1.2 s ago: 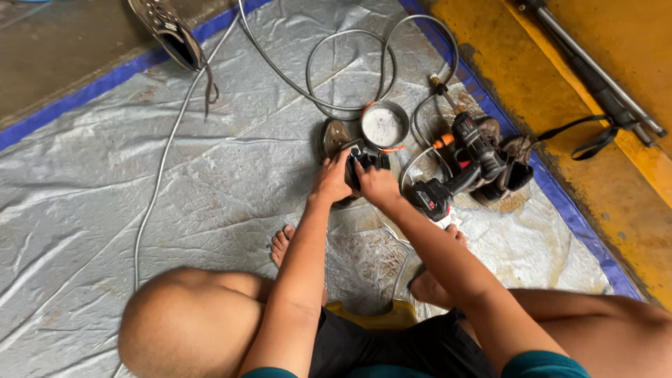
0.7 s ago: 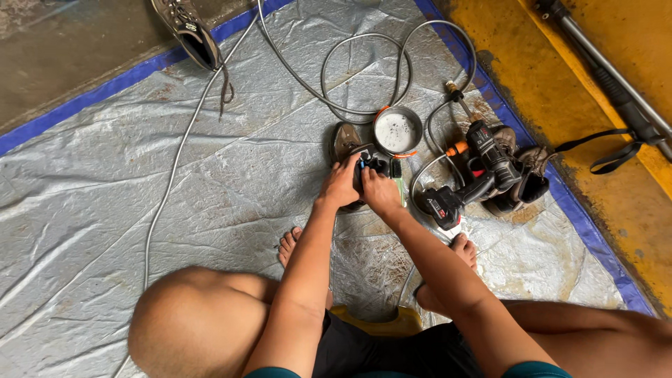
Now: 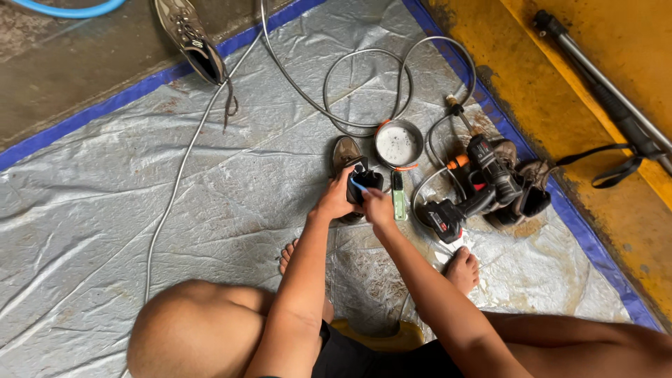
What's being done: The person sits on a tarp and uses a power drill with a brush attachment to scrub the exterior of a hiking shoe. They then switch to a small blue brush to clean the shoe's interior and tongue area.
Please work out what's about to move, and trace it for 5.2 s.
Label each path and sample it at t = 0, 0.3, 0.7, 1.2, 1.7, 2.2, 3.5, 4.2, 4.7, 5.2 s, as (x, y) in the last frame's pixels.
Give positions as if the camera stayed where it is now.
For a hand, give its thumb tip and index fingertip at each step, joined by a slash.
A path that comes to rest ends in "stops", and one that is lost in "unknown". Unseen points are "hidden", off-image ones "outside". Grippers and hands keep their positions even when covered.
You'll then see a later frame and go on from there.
small blue brush: (360, 187) (361, 179) (356, 181) (360, 171) (380, 170) (408, 155) (359, 185) (359, 176) stops
left hand: (362, 213)/(354, 168) (358, 214)/(350, 168) (358, 212)/(342, 170) (359, 209)/(339, 168) (358, 212)/(340, 169) (348, 184)/(340, 165) (358, 192)/(344, 167) stops
right hand: (364, 187)/(361, 188) (361, 176)/(361, 176) (355, 177)/(355, 177) (355, 177)/(355, 176) (404, 174)/(398, 170) (412, 164)/(415, 161) (366, 200)/(368, 188) (361, 188)/(362, 173) stops

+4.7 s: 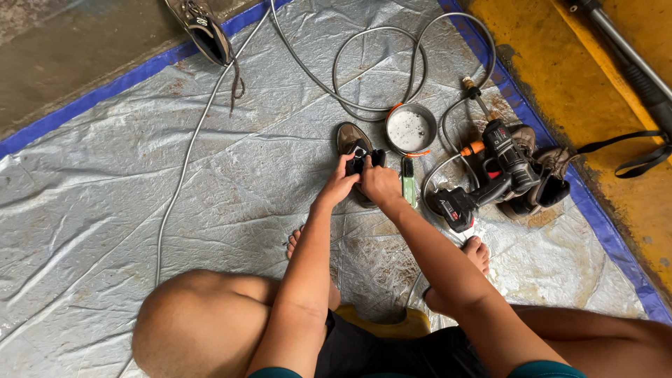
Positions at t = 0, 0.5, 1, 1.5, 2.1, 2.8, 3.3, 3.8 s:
left hand: (361, 178)/(356, 154) (360, 179)/(354, 155) (360, 178)/(355, 155) (357, 178)/(352, 155) (360, 177)/(350, 153) (363, 179)/(352, 151) (379, 200)/(349, 149) (380, 181)/(358, 148)
right hand: (366, 171)/(369, 157) (366, 170)/(369, 160) (366, 167)/(368, 160) (365, 171)/(367, 160) (364, 164)/(367, 162) (370, 180)/(376, 182) (376, 179)/(381, 182) (387, 177)/(387, 176)

